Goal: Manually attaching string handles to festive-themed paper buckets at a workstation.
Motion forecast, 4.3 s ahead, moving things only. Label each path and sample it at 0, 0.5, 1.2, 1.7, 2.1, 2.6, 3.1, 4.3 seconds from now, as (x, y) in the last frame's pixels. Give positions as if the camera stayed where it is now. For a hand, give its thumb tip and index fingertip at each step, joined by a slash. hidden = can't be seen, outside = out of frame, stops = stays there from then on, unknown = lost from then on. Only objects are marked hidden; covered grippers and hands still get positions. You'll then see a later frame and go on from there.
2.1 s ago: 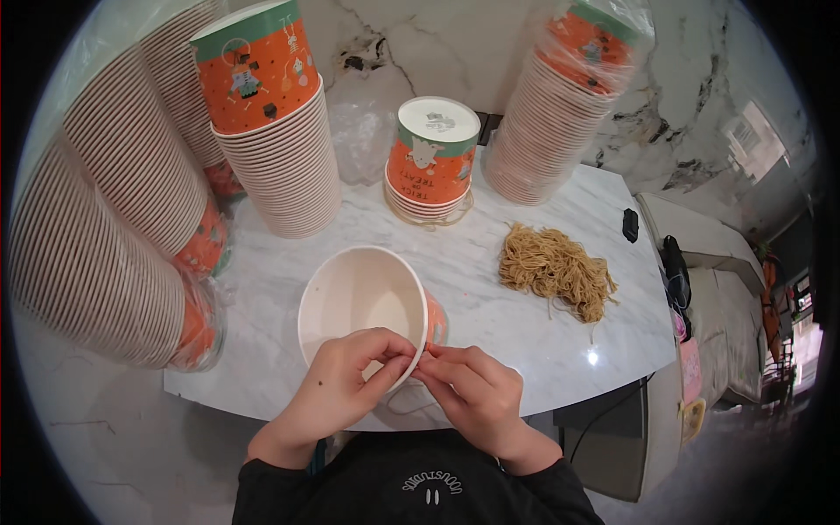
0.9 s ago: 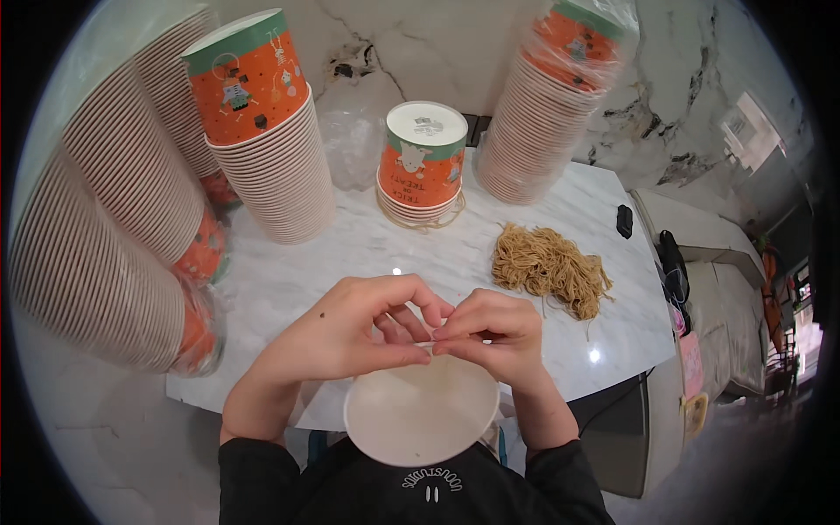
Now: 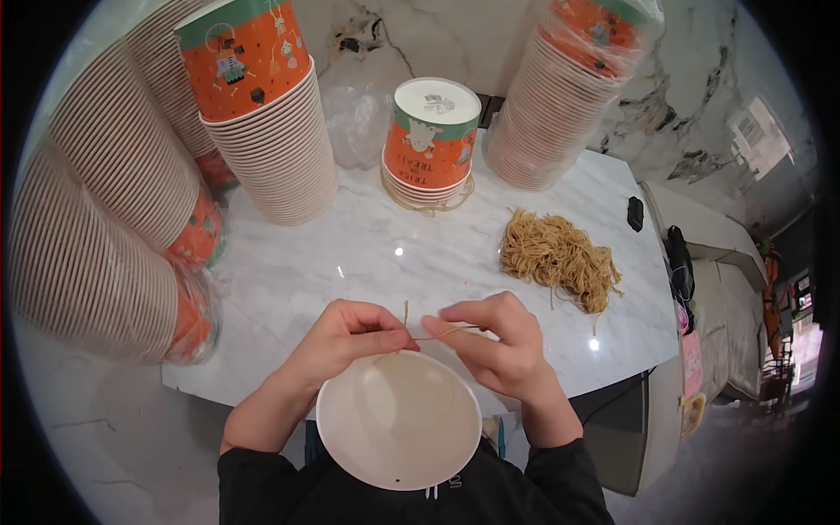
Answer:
orange Halloween paper bucket: (399, 417) (399, 418) (402, 412) (402, 408) (401, 406) (395, 396) stops
piece of tan twine: (420, 337) (404, 333) (401, 320) (409, 296) (408, 292) (398, 292) (416, 297) (423, 304)
left hand: (402, 335)/(409, 341) (395, 336)/(406, 331) (402, 331)/(409, 323) (399, 352)/(401, 332) (399, 343)/(397, 334) (394, 285)/(390, 286) (411, 298)/(411, 302) (418, 293)/(420, 266)
right hand: (451, 339)/(433, 322) (419, 324)/(415, 315) (426, 320)/(407, 309) (427, 320)/(406, 298) (428, 315)/(406, 293) (444, 310)/(436, 301) (428, 304)/(420, 289) (432, 299)/(426, 289)

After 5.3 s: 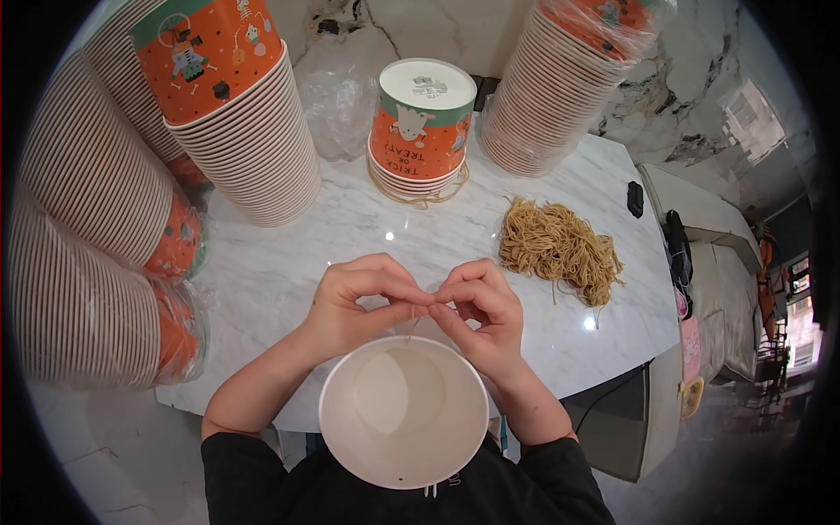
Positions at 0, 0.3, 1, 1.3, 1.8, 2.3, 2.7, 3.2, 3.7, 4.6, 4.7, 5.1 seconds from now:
orange Halloween paper bucket: (404, 411) (404, 412) (398, 405) (396, 405) (379, 406) (379, 395) stops
piece of tan twine: (419, 314) (415, 312) (423, 316) (420, 303) (389, 299) (382, 312) (396, 307) (399, 304) (407, 308) (405, 310) (398, 313) (391, 312)
left hand: (416, 312)/(424, 304) (415, 314)/(425, 300) (410, 320)/(406, 311) (387, 314)/(399, 307) (356, 321)/(365, 314) (376, 304)/(375, 310) (383, 299)/(385, 301) (388, 313)/(390, 305) (390, 302)/(402, 304) (390, 305)/(394, 304) (385, 304)/(390, 302) (375, 301)/(380, 296)
right hand: (428, 313)/(430, 296) (431, 308)/(434, 296) (433, 321)/(436, 317) (429, 320)/(432, 312) (406, 316)/(401, 306) (395, 313)/(396, 302) (399, 314)/(400, 303) (408, 314)/(404, 295) (420, 313)/(420, 301) (407, 319)/(416, 309) (398, 321)/(411, 309) (394, 323)/(400, 314)

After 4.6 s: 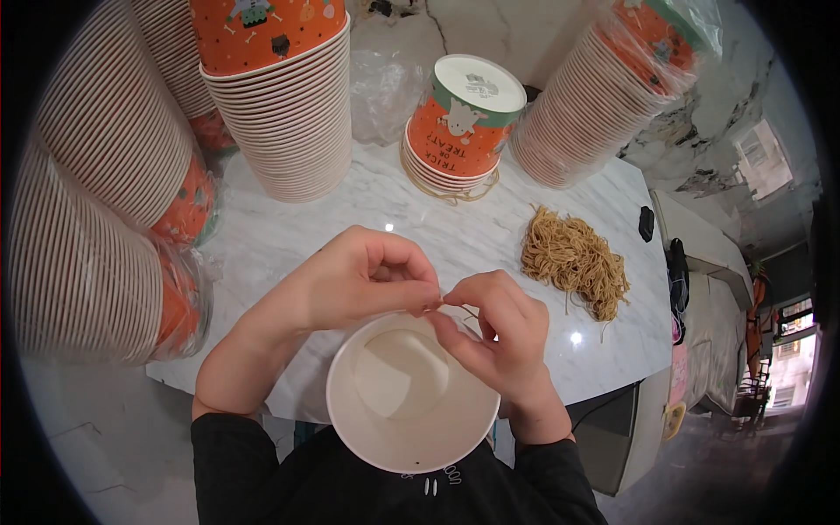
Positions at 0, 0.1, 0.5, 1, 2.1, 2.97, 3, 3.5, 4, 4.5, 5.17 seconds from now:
piece of tan twine: (444, 306) (435, 308) (428, 306) (425, 302) (414, 293) (420, 277) (420, 275) (396, 231) (436, 279) (468, 256) (469, 235)
left hand: (430, 299)/(432, 298) (425, 298)/(429, 296) (416, 294)/(421, 289) (421, 309)/(431, 285) (399, 275)/(409, 268) (410, 251)/(432, 226) (409, 250)/(430, 226) (374, 204)/(357, 205) (436, 305)/(418, 261) (425, 302)/(411, 266) (427, 295)/(411, 266)
right hand: (442, 315)/(456, 305) (432, 316)/(450, 305) (427, 318)/(436, 309) (429, 317)/(437, 308) (429, 325)/(437, 318) (424, 281)/(422, 253) (423, 282)/(422, 256) (420, 307)/(421, 298) (447, 279)/(443, 274) (451, 298)/(437, 271) (444, 293)/(447, 282)

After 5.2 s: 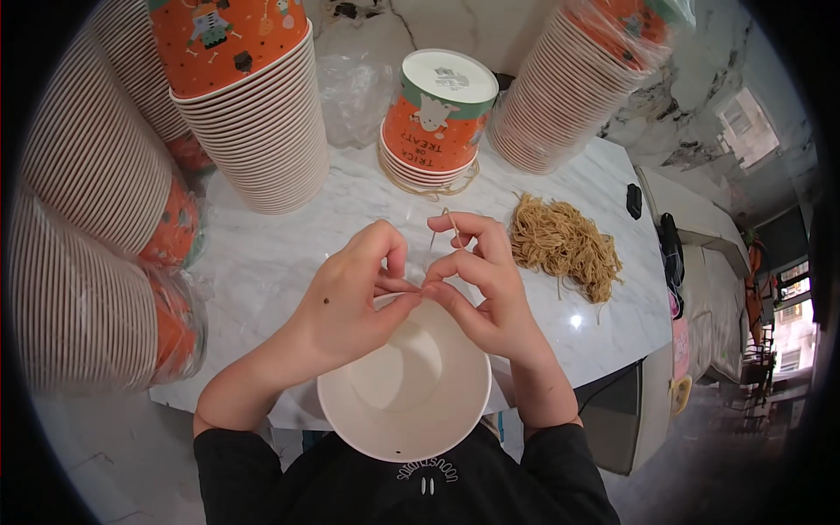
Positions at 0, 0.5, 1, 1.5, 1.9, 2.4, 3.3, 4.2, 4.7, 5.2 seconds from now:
orange Halloween paper bucket: (404, 381) (414, 324) (413, 310) (413, 310) (413, 310) (413, 310) (413, 310) (393, 291) stops
piece of tan twine: (449, 231) (491, 239) (471, 248) (441, 309) (415, 299) (424, 303) (421, 310) (436, 274) (429, 276) (428, 279)
left hand: (413, 295)/(393, 268) (385, 273)/(389, 255) (386, 315)/(394, 315) (449, 400)/(458, 381) (407, 381)/(407, 367) (406, 399)/(399, 392) (434, 408)/(428, 396) (407, 364)/(449, 306) (405, 371)/(459, 313) (417, 377)/(456, 320)
right hand: (430, 292)/(432, 281) (647, 278)/(570, 242) (574, 294)/(523, 259) (592, 408)/(508, 381) (500, 328)/(517, 274) (403, 415)/(399, 344) (447, 404)/(449, 389) (470, 342)/(480, 331) (461, 341)/(472, 332) (463, 343)/(468, 333)

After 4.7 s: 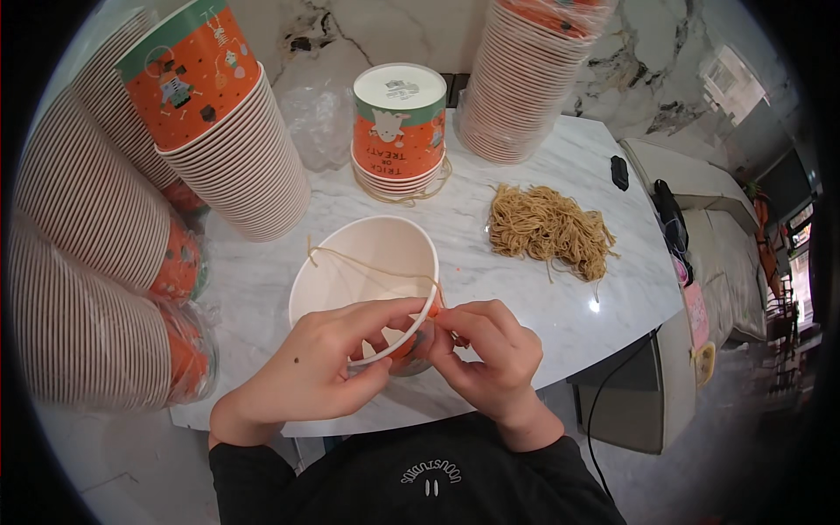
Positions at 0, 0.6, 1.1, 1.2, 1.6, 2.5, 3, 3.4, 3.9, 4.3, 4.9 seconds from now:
orange Halloween paper bucket: (366, 291) (369, 293) (348, 306) (342, 304) (347, 304) (353, 296) (351, 293) (351, 289) (365, 300) (349, 319) (346, 330)
piece of tan twine: (398, 274) (398, 277) (381, 297) (383, 296) (405, 305) (409, 311) (401, 313) (399, 310) (408, 325) (371, 309) (391, 298)
left hand: (383, 364)/(426, 304) (395, 369)/(426, 311) (405, 345)/(408, 335) (398, 340)/(395, 333) (389, 334)/(385, 322) (405, 327)/(403, 317) (390, 319)/(389, 305) (400, 321)/(388, 310) (391, 341)/(373, 338) (409, 350)/(398, 352) (382, 309)/(380, 298)
right hand: (439, 332)/(444, 321) (442, 335)/(441, 323) (429, 348)/(429, 339) (432, 347)/(432, 332) (457, 328)/(440, 313) (420, 316)/(423, 304) (416, 312)/(415, 303) (415, 304)/(427, 294) (430, 315)/(426, 313) (378, 303)/(373, 303) (399, 294)/(398, 282)

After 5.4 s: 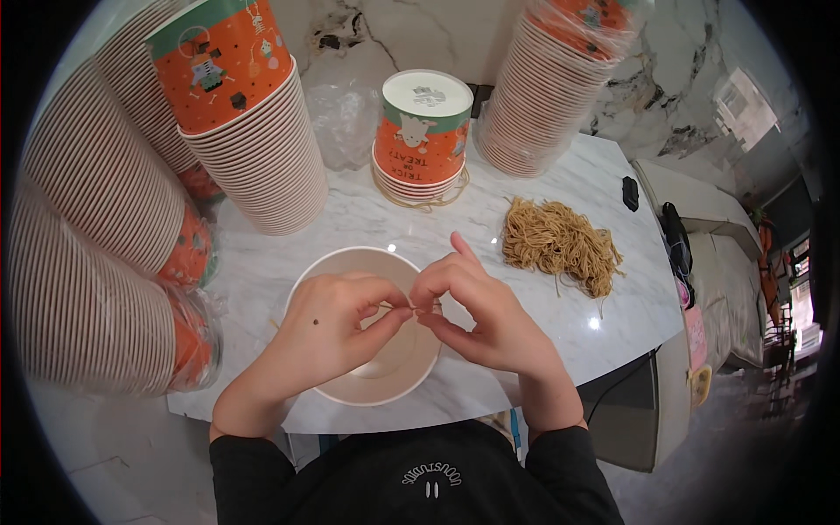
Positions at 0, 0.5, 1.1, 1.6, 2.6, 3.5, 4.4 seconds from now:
piece of tan twine: (415, 310) (407, 308) (406, 305) (396, 308) (409, 313) (415, 320) (415, 318)
left hand: (401, 316)/(398, 307) (403, 316)/(403, 309) (407, 325)/(413, 279) (402, 316)/(408, 298) (404, 321)/(393, 322) (410, 325)/(410, 311) (413, 334)/(412, 318)
right hand: (424, 324)/(419, 308) (430, 317)/(425, 312) (436, 313)/(440, 313) (426, 306)/(428, 312) (415, 331)/(416, 323) (424, 333)/(426, 326) (428, 327)/(431, 315)

